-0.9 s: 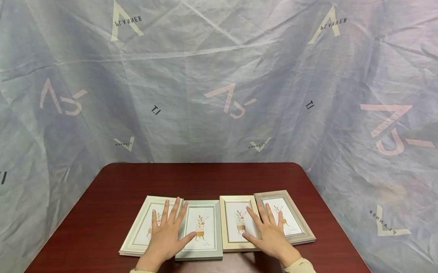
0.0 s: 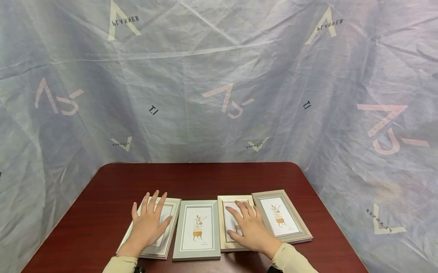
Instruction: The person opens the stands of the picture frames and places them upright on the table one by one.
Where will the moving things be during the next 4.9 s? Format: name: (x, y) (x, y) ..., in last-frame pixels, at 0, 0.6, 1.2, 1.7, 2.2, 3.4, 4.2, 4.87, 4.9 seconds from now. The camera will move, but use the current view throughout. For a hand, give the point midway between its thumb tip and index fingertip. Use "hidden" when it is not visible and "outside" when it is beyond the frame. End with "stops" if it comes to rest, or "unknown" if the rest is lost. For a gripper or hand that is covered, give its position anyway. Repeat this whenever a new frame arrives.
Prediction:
white picture frame: (149, 227) (149, 227) (149, 227) (149, 227) (151, 227) (150, 225) (151, 226) (159, 216) (160, 214)
left hand: (168, 206) (160, 198) (158, 194) (157, 201) (156, 201) (151, 193) (152, 194) (159, 183) (160, 182)
right hand: (228, 219) (213, 225) (201, 231) (195, 241) (192, 252) (210, 219) (223, 211) (232, 201) (233, 200)

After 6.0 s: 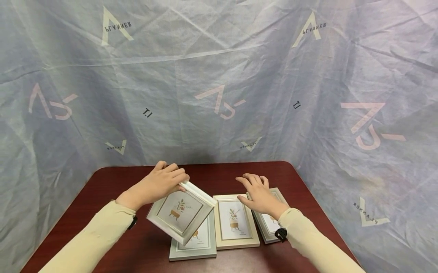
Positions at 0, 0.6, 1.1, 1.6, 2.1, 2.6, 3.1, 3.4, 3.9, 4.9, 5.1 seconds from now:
white picture frame: (180, 210) (194, 212) (201, 216) (208, 213) (209, 213) (212, 215) stops
left hand: (186, 187) (188, 191) (193, 194) (195, 193) (196, 194) (198, 198) stops
right hand: (237, 188) (237, 188) (237, 187) (234, 189) (225, 197) (218, 205) (217, 205) (218, 205) (221, 202) stops

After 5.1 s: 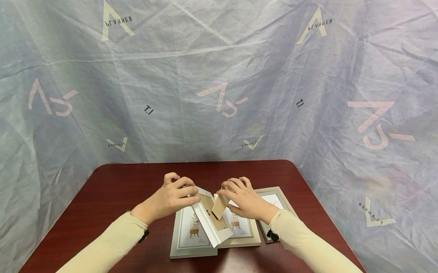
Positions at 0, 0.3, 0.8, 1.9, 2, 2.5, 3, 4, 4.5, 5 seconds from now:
white picture frame: (211, 215) (210, 216) (207, 216) (193, 204) (193, 203) (188, 201) (185, 199) (189, 199) (190, 199) (183, 196)
left hand: (196, 197) (197, 198) (194, 198) (185, 186) (185, 185) (181, 180) (178, 175) (183, 173) (184, 172) (177, 171)
right hand: (223, 199) (223, 200) (226, 197) (243, 187) (244, 187) (247, 189) (240, 195) (216, 208) (214, 208) (207, 205)

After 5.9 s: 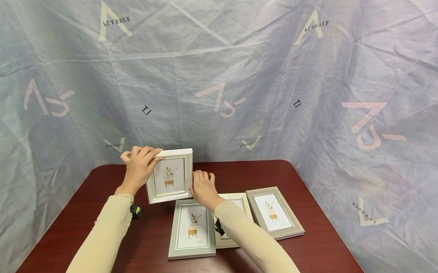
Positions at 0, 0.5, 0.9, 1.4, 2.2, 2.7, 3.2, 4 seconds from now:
left hand: (162, 156) (162, 155) (163, 157) (162, 162) (160, 161) (160, 159) (160, 160) (164, 166)
right hand: (191, 181) (191, 178) (191, 181) (190, 185) (187, 185) (188, 186) (189, 186) (195, 189)

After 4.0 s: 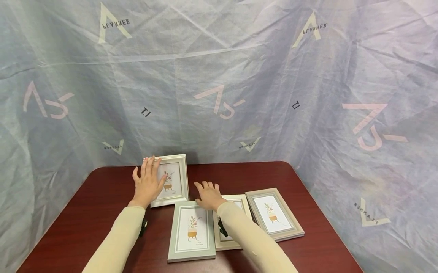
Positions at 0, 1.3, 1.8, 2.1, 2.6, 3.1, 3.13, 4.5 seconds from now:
pale green picture frame: (192, 230) (192, 230) (192, 230) (192, 229) (192, 228) (191, 230) (191, 230) (221, 200)
left hand: (163, 168) (184, 202) (184, 202) (182, 198) (175, 188) (167, 183) (166, 183) (184, 186)
right hand: (195, 191) (200, 204) (200, 205) (200, 204) (201, 202) (202, 200) (201, 200) (225, 173)

